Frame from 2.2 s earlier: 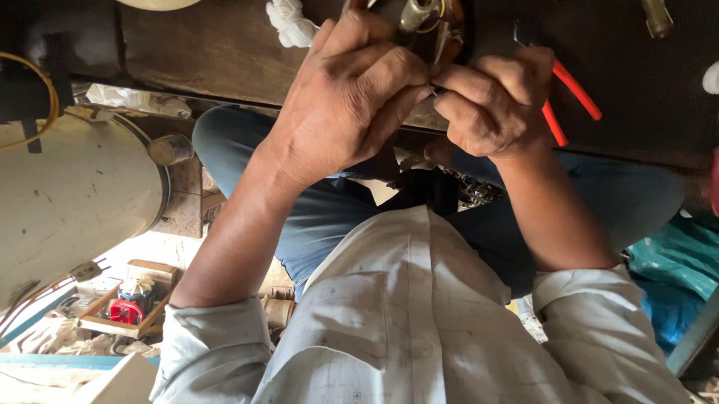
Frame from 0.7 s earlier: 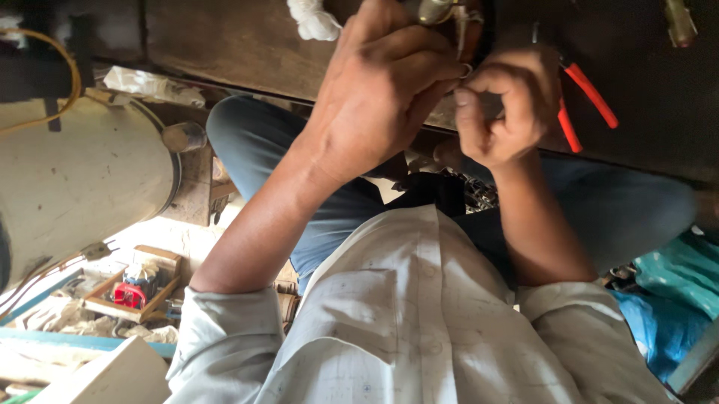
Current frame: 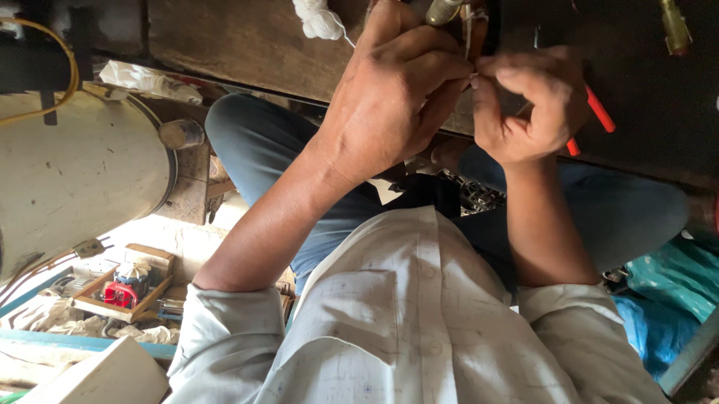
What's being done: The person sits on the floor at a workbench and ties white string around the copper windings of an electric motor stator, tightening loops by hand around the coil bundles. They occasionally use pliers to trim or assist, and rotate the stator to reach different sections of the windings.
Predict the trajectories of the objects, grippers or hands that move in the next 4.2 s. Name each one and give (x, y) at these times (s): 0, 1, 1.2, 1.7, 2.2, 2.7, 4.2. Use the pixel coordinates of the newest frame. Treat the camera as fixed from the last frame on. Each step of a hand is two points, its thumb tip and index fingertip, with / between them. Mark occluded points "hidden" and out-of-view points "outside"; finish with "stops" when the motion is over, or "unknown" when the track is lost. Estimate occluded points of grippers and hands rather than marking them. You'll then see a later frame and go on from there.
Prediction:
motor stator with copper windings: (438, 27) (441, 35) (440, 37) (446, 42) (453, 49) (453, 52) (459, 60)
left hand: (450, 93)/(467, 70) (447, 97)/(461, 79) (446, 99)/(457, 85) (442, 102)/(445, 98) (445, 97)/(453, 89) (451, 103)/(467, 77) (455, 110)/(468, 69)
right hand: (478, 72)/(500, 77) (468, 93)/(479, 81) (469, 92)/(475, 80) (484, 77)/(498, 76) (499, 75)/(507, 73) (505, 77)/(515, 78) (506, 104)/(516, 92)

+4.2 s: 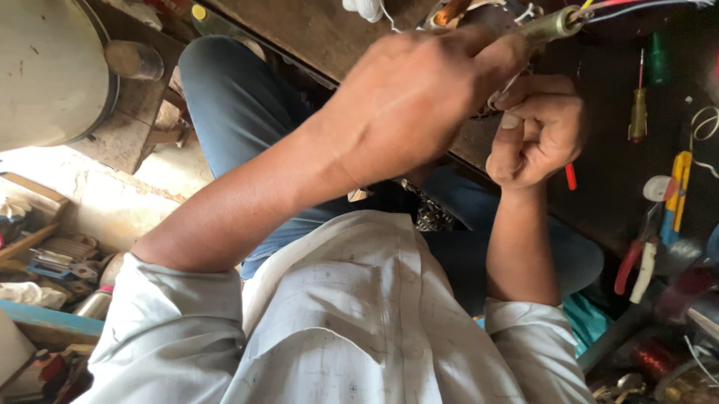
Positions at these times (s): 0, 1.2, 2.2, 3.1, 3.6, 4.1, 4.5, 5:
left hand: (481, 94)/(510, 52) (500, 102)/(482, 69) (452, 118)/(450, 98) (457, 125)/(471, 109) (455, 128)/(474, 106) (461, 119)/(473, 103) (468, 124)/(476, 106) (458, 119)/(471, 105)
right hand: (513, 109)/(523, 101) (503, 117)/(512, 111) (464, 122)/(471, 129) (468, 124)/(480, 122) (474, 120)/(499, 114) (479, 113)/(486, 108) (482, 114)/(496, 110) (476, 111)/(483, 118)

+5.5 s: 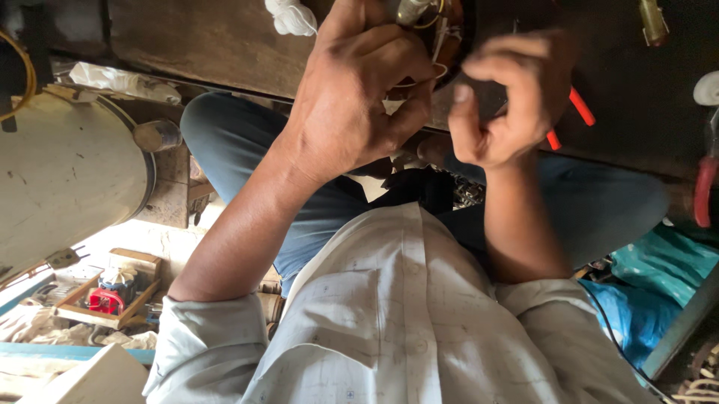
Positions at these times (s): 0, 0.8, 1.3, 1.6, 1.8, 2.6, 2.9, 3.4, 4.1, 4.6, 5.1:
motor stator with copper windings: (410, 27) (424, 34) (432, 35) (435, 34) (439, 34) (434, 16) (441, 10) (441, 4) outside outside outside
left hand: (421, 94)/(420, 81) (406, 105)/(412, 102) (401, 106)/(403, 107) (408, 99)/(422, 93) (416, 97)/(425, 90) (454, 46)/outside (488, 14)/outside (437, 41)/outside (431, 33)/(433, 8) (469, 4)/outside (493, 16)/outside
right hand: (453, 83)/(469, 65) (463, 68)/(476, 70) (468, 60)/(485, 57) (470, 59)/(486, 59) (476, 58)/(492, 59) (479, 69)/(496, 57) (586, 123)/(603, 71) (521, 92)/(536, 85) (473, 26)/(489, 17) (478, 2)/(491, 0) outside

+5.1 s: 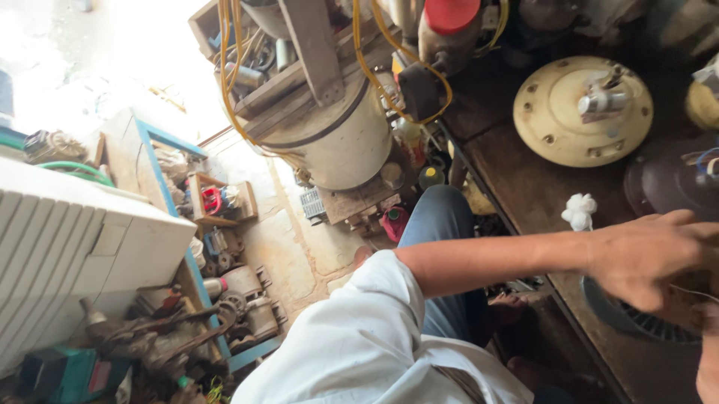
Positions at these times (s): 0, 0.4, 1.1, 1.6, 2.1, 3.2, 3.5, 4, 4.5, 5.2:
motor stator with copper windings: (680, 286) (700, 286) (697, 293) (671, 302) (665, 300) (662, 304) stops
red-handled cutting pliers: hidden hidden hidden outside outside (564, 357) (564, 356) (569, 356) stops
left hand: (714, 342)/outside (715, 337)/outside (683, 322)/(702, 303) (618, 314)/(640, 305) (614, 305)/(633, 303) (619, 326)/(619, 319) stops
right hand: (693, 285)/(686, 284) (713, 272)/(688, 270) unknown

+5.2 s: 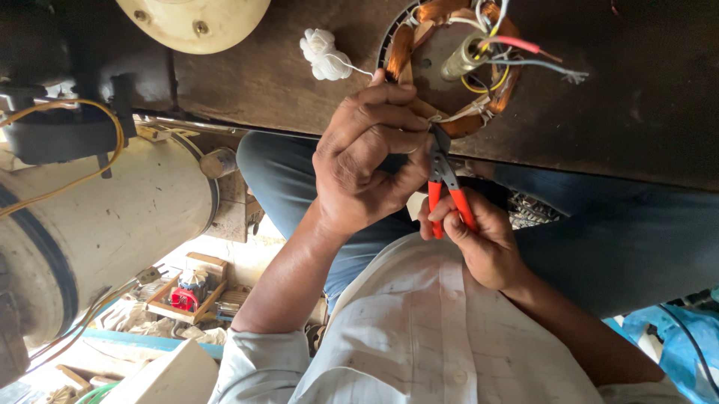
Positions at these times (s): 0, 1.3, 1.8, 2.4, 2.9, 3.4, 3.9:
motor stator with copper windings: (453, 67) (450, 72) (452, 72) (445, 48) (453, 35) (458, 31) (467, 60)
red-handled cutting pliers: (443, 177) (440, 176) (444, 174) (637, 86) (626, 84) (643, 135) (643, 135)
left hand: (429, 139)/(420, 139) (425, 143)/(414, 144) (423, 148)/(413, 150) (353, 109)/(345, 105) (473, 110)/outside (430, 106)/outside (459, 136)/outside
right hand: (450, 221)/(435, 219) (448, 219)/(434, 224) (455, 221)/(440, 219) (611, 124)/(640, 131) (607, 109)/(649, 98) (514, 91)/(522, 68) (481, 106)/(490, 86)

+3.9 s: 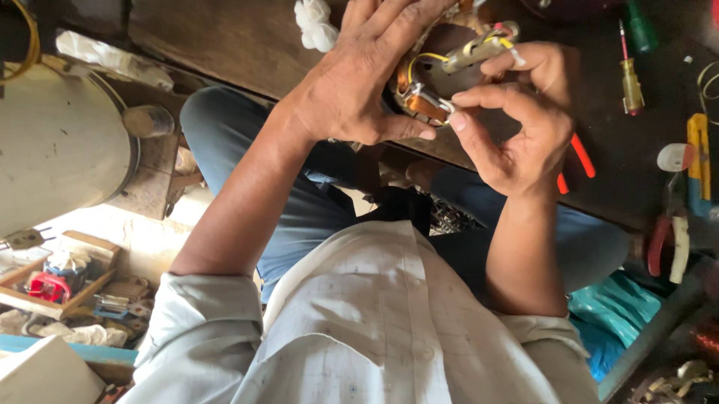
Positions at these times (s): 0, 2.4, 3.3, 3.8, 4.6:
motor stator with copper windings: (449, 70) (451, 52) (438, 64) stops
bundle of white string: (315, 25) (315, 25) (285, 53) (419, 179) (505, 134)
right hand: (454, 111)/(465, 95) (473, 95)/(478, 80) (330, 144)/(339, 141) (605, 279)/(621, 263) (503, 184)/(533, 181)

